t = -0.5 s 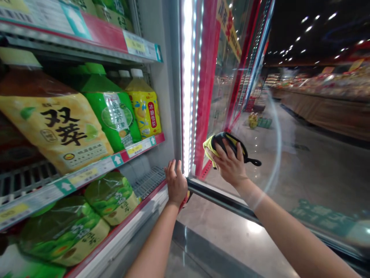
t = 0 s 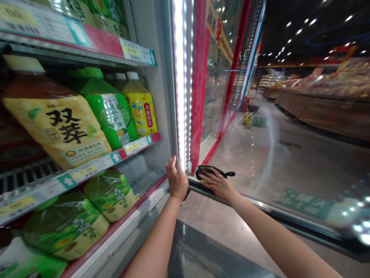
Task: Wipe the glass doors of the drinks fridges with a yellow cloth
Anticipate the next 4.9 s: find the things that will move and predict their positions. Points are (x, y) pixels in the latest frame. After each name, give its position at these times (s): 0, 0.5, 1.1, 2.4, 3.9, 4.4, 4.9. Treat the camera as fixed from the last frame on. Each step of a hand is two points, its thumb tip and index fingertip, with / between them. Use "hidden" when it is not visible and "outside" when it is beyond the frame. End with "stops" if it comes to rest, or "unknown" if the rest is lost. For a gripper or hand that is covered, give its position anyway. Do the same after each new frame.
yellow and black cleaning cloth: (209, 173) (206, 171) (232, 176) (331, 189) (283, 186) (312, 193) outside
left hand: (180, 172)/(180, 158) (188, 174)/(190, 161) (211, 177)/(213, 163) (255, 182)/(271, 174) (254, 180)/(271, 172) (255, 181)/(272, 172) (284, 185)/(309, 178)
right hand: (207, 185)/(200, 183) (203, 183)/(195, 180) (230, 187)/(220, 182) (306, 192)/(304, 180) (281, 188)/(306, 188) (306, 194)/(333, 191) outside

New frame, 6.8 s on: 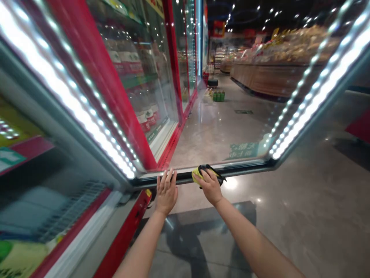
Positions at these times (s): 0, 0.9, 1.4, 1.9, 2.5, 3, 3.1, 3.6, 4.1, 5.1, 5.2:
yellow and black cleaning cloth: (206, 175) (171, 179) (237, 170) (277, 158) (293, 135) (270, 157) (276, 148) (281, 145) (287, 132) (283, 115) (278, 129)
left hand: (174, 186)/(175, 172) (138, 199)/(135, 184) (198, 181)/(209, 169) (244, 169)/(256, 160) (241, 159)/(261, 147) (238, 160)/(257, 147) (237, 159)/(256, 147) (230, 160)/(247, 146) (228, 158)/(245, 145) (222, 149)/(239, 130) (221, 149)/(238, 130)
right hand: (201, 180)/(192, 176) (172, 189)/(159, 192) (235, 176)/(225, 173) (275, 164)/(270, 153) (283, 145)/(282, 130) (263, 161)/(272, 149) (268, 153)/(279, 140) (270, 149)/(284, 138) (272, 141)/(288, 127) (267, 125)/(279, 106) (265, 135)/(268, 119)

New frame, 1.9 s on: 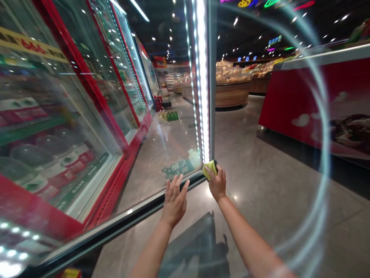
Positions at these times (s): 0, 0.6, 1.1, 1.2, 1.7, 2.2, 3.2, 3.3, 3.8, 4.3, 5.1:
yellow and black cleaning cloth: (210, 170) (208, 150) (202, 172) (200, 165) (200, 162) (197, 152) (183, 142) (187, 152) (191, 158) (198, 168) (197, 157)
left hand: (181, 194)/(188, 181) (173, 186)/(180, 173) (168, 190)/(172, 176) (166, 189)/(170, 176) (161, 193)/(165, 177) (157, 192)/(163, 176) (143, 188)/(144, 169) (142, 188)/(142, 169) (143, 183)/(141, 166) (149, 189)/(152, 173) (154, 184)/(155, 171)
right hand: (211, 175)/(204, 167) (205, 160)/(199, 149) (198, 178)/(201, 165) (196, 171)/(199, 157) (194, 168)/(200, 155) (191, 162)/(197, 148) (176, 153)/(177, 136) (181, 160)/(177, 147) (187, 167)/(179, 158) (191, 173)/(197, 160) (190, 163)/(198, 148)

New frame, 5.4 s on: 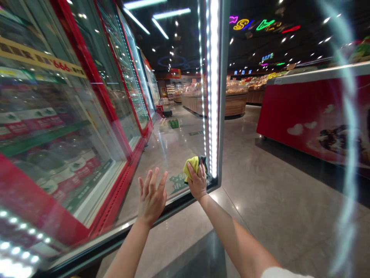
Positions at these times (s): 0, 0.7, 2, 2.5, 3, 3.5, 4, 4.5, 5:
yellow and black cleaning cloth: (195, 168) (200, 134) (184, 162) (171, 166) (145, 173) (129, 175) (111, 187) (94, 204) (71, 214)
left hand: (164, 187)/(167, 174) (160, 186)/(165, 171) (140, 187)/(136, 172) (133, 192)/(115, 179) (115, 201)/(82, 193) (104, 205)/(63, 201) (77, 219)/(27, 218) (52, 235)/(15, 229) (27, 253)/(0, 245)
right hand: (191, 173)/(188, 159) (193, 144)/(192, 130) (180, 170)/(169, 167) (168, 176)/(155, 172) (141, 182)/(122, 179) (129, 186)/(103, 187) (111, 199)/(81, 204) (91, 217)/(62, 228) (68, 233)/(45, 242)

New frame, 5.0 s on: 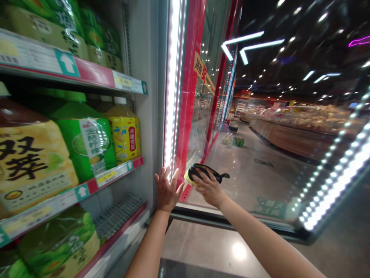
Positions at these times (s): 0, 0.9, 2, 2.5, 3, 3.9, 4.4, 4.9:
yellow and black cleaning cloth: (201, 175) (193, 125) (256, 131) (318, 144) (336, 157) (361, 135) outside outside
left hand: (181, 181)/(179, 170) (170, 172)/(172, 158) (212, 162)/(206, 144) (237, 164)/(235, 146) (259, 170)/(265, 152) (306, 158)/(343, 140) (316, 158)/(355, 141) (363, 141)/outside
right hand: (197, 185)/(189, 182) (183, 144)/(175, 140) (235, 145)/(230, 128) (285, 151)/(282, 134) (304, 159)/(306, 142) (343, 143)/(348, 125) outside outside

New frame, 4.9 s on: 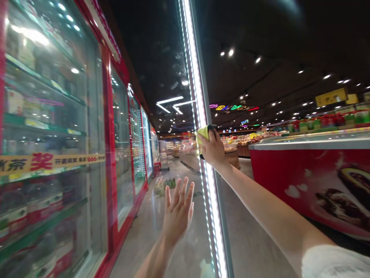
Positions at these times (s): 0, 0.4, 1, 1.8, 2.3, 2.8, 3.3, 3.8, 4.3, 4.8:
yellow and black cleaning cloth: (207, 138) (208, 128) (192, 133) (154, 175) (117, 183) (77, 190) (7, 220) outside outside (8, 197)
left hand: (191, 201)/(194, 184) (183, 193)/(185, 174) (163, 199)/(163, 180) (124, 202)/(114, 182) (81, 211)/(61, 189) (16, 238)/outside outside outside outside outside
right hand: (203, 143)/(197, 134) (201, 134)/(197, 123) (186, 136)/(184, 125) (153, 184)/(142, 171) (111, 197)/(94, 185) (62, 210)/(43, 193) outside outside outside outside

